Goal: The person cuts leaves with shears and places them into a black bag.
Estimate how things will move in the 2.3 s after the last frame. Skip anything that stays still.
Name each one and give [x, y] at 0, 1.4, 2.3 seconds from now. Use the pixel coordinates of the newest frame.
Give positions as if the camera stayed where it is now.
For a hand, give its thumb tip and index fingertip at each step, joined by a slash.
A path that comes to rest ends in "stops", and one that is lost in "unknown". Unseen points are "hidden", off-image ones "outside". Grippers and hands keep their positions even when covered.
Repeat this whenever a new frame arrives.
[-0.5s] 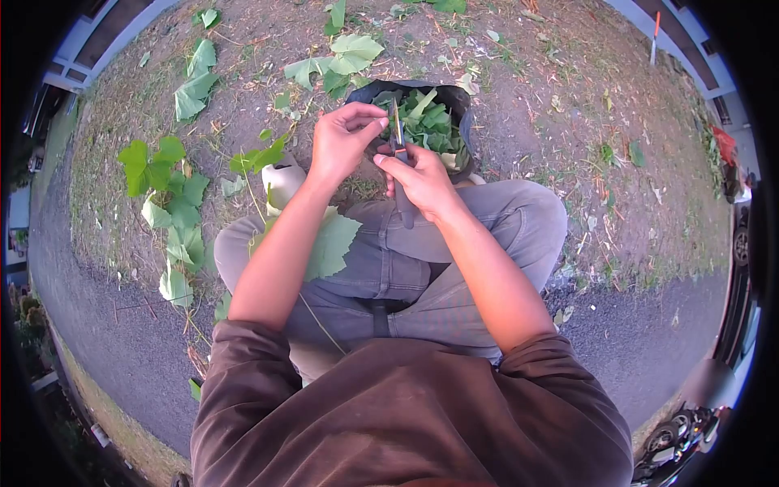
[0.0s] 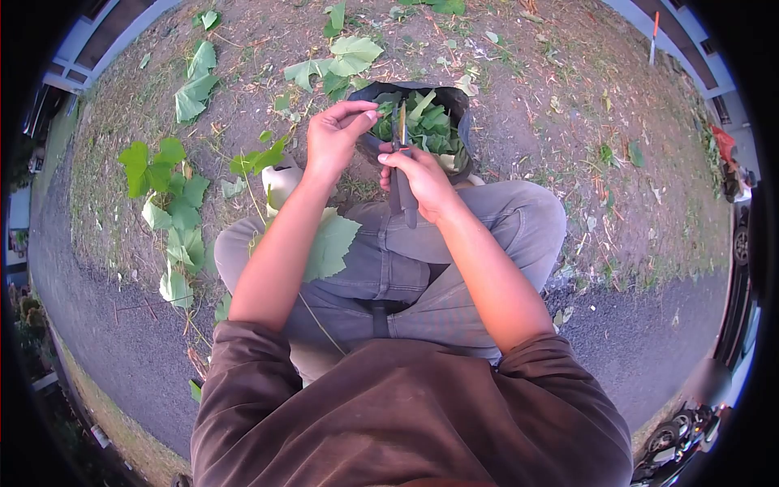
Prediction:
left hand: [372, 115]/[373, 106] [384, 118]/[387, 100] [379, 102]/[383, 90]
right hand: [385, 153]/[381, 150] [396, 150]/[378, 145] [385, 161]/[365, 160]

